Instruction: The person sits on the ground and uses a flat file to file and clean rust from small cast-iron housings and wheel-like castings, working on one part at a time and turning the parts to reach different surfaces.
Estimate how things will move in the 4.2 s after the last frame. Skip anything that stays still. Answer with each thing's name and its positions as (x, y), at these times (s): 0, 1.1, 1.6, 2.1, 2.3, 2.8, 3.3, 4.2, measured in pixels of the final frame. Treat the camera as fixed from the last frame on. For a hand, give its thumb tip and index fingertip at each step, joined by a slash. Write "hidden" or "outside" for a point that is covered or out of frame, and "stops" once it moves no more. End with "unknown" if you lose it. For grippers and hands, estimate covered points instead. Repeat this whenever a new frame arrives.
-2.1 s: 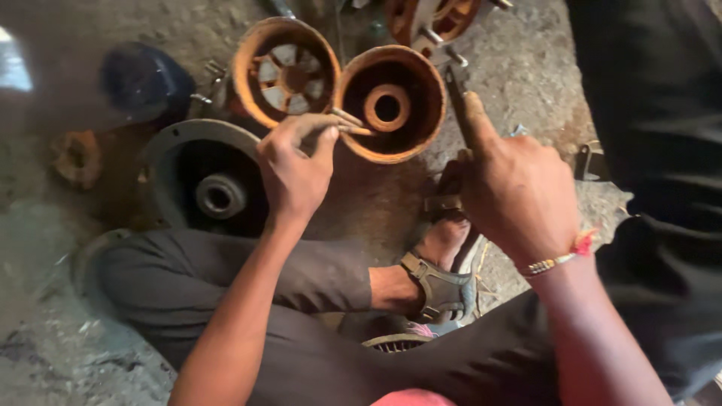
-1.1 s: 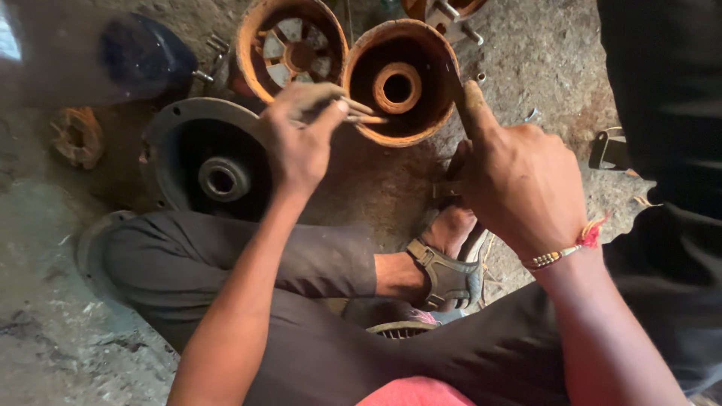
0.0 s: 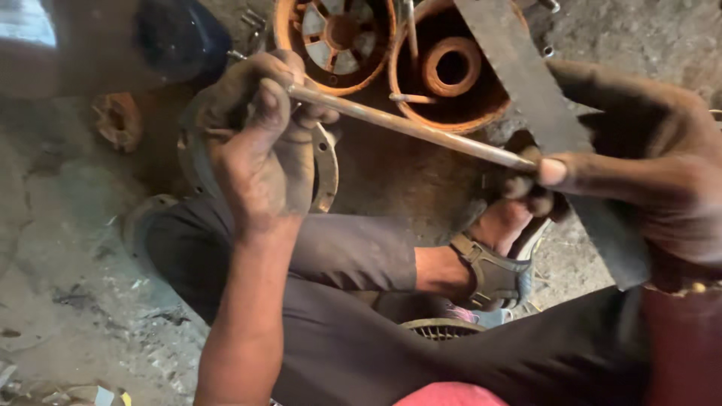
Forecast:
rusty threaded metal rod: (408, 127) (406, 142) (404, 142) (399, 145) (411, 139) (414, 161) (347, 132) (337, 136)
flat wide hacksaw blade: (547, 118) (549, 115) (549, 116) (546, 113) (563, 114) (507, 121) (484, 110) (442, 113)
left hand: (268, 92)/(287, 85) (261, 121)/(285, 109) (253, 128)/(278, 116) (251, 138)/(276, 125) (262, 140)/(280, 127) (413, 166)/(411, 144) (384, 120)/(386, 78) (362, 119)/(370, 84)
right hand: (540, 166)/(535, 71) (545, 173)/(530, 79) (548, 172)/(538, 77) (543, 168)/(532, 80) (565, 145)/(550, 61) (514, 174)/(498, 144) (500, 145)/(504, 54) (466, 154)/(452, 80)

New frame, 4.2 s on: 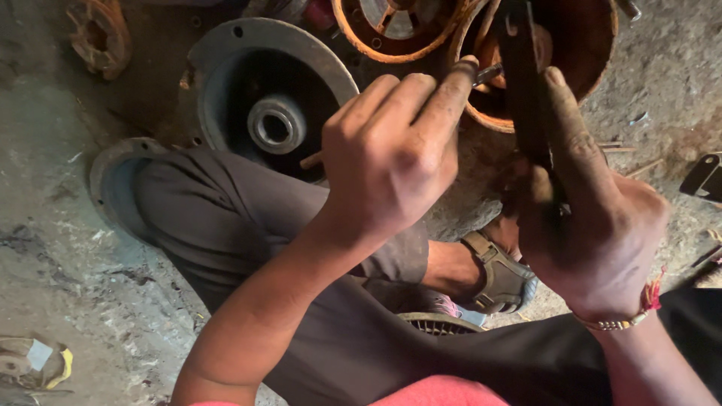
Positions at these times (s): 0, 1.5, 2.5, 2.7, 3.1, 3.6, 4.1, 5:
rusty threaded metal rod: (404, 116) (402, 109) (398, 118) (358, 76) (385, 65) (411, 99) (406, 104) (393, 93)
flat wide hacksaw blade: (530, 113) (523, 101) (510, 103) (481, 121) (528, 98) (525, 90) (518, 82) (499, 80)
left hand: (435, 101)/(464, 63) (440, 88)/(450, 68) (443, 85)/(437, 75) (385, 15)/(387, 39) (421, 28)/(414, 22) (462, 71)/(459, 53) (450, 82)/(453, 55) (439, 67)/(439, 44)
right hand: (540, 162)/(560, 79) (534, 159)/(543, 78) (530, 167)/(533, 84) (500, 185)/(488, 124) (532, 155)/(543, 90) (537, 148)/(554, 80) (528, 136)/(533, 82) (515, 128)/(522, 64)

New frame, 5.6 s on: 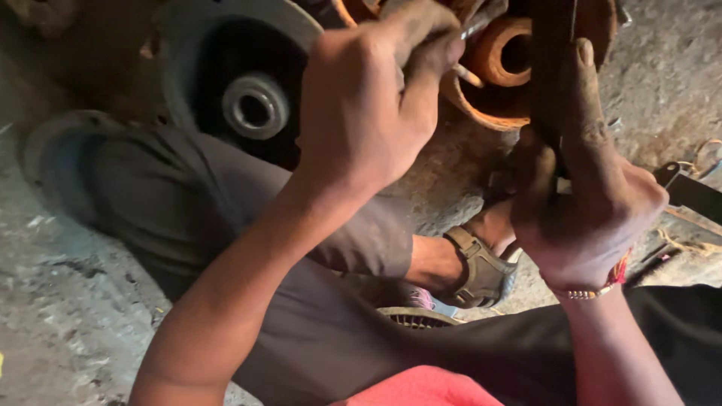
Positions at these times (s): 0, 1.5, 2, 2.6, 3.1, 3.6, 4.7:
rusty threaded metal rod: (400, 74) (406, 105) (416, 112) (411, 71) (423, 97) (422, 111) (381, 83)
flat wide hacksaw blade: (549, 85) (518, 82) (521, 78) (526, 63) (533, 69) (521, 73) (480, 65)
left hand: (452, 36)/(446, 41) (449, 79)/(456, 57) (462, 65)/(454, 97) (434, 18)/(445, 64) (491, 86)/(487, 69) (486, 101)/(485, 81) (422, 5)/(424, 23)
right hand: (558, 152)/(585, 74) (529, 116)/(547, 53) (528, 127)/(544, 75) (527, 109)/(556, 49) (536, 111)/(573, 47) (533, 115)/(557, 49) (509, 139)/(499, 68)

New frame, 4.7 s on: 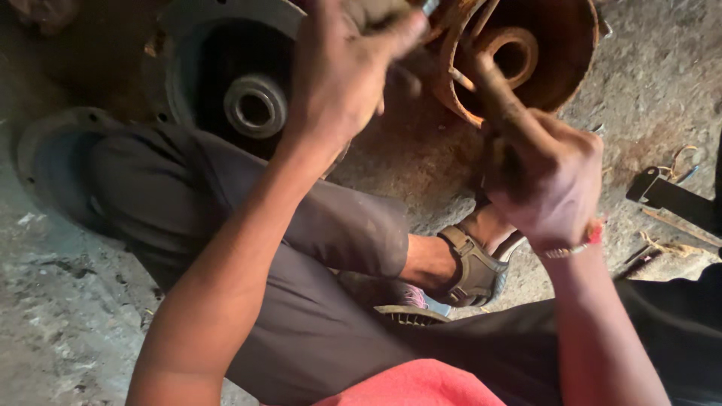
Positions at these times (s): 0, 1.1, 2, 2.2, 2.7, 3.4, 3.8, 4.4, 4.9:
rusty threaded metal rod: (381, 81) (415, 118) (404, 84) (389, 74) (418, 93) (418, 107) (398, 76) (416, 94) (418, 96)
flat wide hacksaw blade: (474, 65) (507, 78) (488, 70) (489, 74) (508, 78) (500, 78) (484, 65) (501, 78) (499, 79)
left hand: (420, 8)/(422, 25) (468, 78)/(468, 69) (433, 37)/(437, 56) (425, 3)/(427, 27) (465, 43)/(474, 53) (465, 83)/(467, 60) (441, 11)/(443, 16) (458, 45)/(457, 46) (460, 76)/(460, 46)
right hand: (501, 136)/(492, 67) (531, 129)/(524, 57) (506, 122)/(502, 69) (506, 128)/(507, 75) (531, 121)/(527, 60) (512, 110)/(515, 56) (508, 113)/(499, 62) (521, 114)/(515, 62) (515, 118)/(515, 63)

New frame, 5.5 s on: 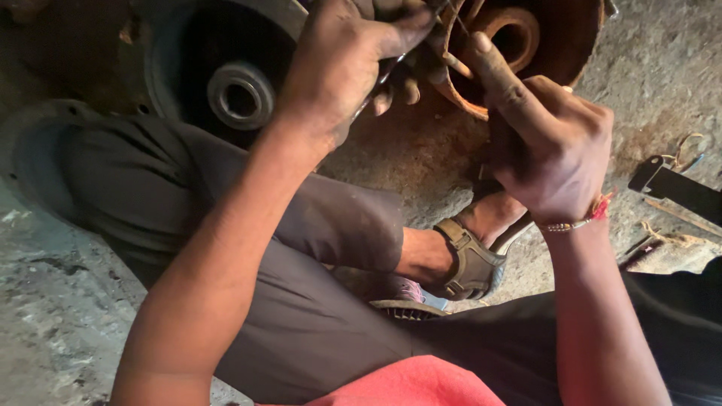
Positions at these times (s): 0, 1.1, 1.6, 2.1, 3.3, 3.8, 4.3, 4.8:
rusty threaded metal rod: (393, 65) (425, 72) (422, 77) (426, 85) (418, 83) (418, 75) stops
flat wide hacksaw blade: (469, 43) (528, 68) (545, 65) (528, 67) (517, 69) (530, 66) (514, 64) (522, 63)
left hand: (424, 17)/(438, 31) (461, 30)/(461, 53) (480, 39)/(468, 78) (485, 57)/(489, 64) (482, 57)/(486, 46) (477, 48)/(483, 43) (473, 50)/(479, 43) (457, 59)/(471, 43)
right hand: (503, 102)/(487, 47) (534, 102)/(563, 33) (537, 94)/(588, 22) (532, 96)/(564, 25) (531, 95)/(552, 26) (519, 100)/(567, 14) (506, 95)/(549, 15) (523, 78)/outside

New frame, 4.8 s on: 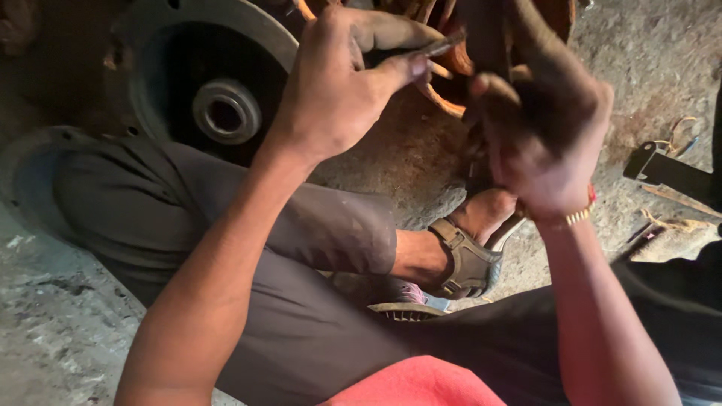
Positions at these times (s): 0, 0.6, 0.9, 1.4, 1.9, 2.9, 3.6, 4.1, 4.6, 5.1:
rusty threaded metal rod: (389, 77) (377, 79) (375, 79) (378, 83) (394, 78) (378, 81) (384, 87) (360, 67) (378, 78) hidden
flat wide hacksaw blade: (490, 59) (468, 49) (473, 51) (459, 53) (510, 55) (457, 50) (463, 51) (449, 47) (458, 56) (413, 87)
left hand: (427, 58)/(440, 42) (416, 50)/(428, 34) (420, 45)/(434, 34) (406, 52)/(431, 44) (419, 43)/(434, 44) (411, 48)/(432, 39) (416, 49)/(419, 34) (399, 33)/(394, 6) (402, 41)/(403, 18) (374, 49)/(376, 17)
right hand: (493, 73)/outside (503, 91)/(499, 25) (506, 90)/(488, 37) (490, 89)/(482, 34) (516, 71)/(505, 49) (484, 95)/(478, 29) (485, 99)/(476, 35) (465, 105)/(458, 53) (468, 104)/(463, 67) (425, 145)/(422, 82)

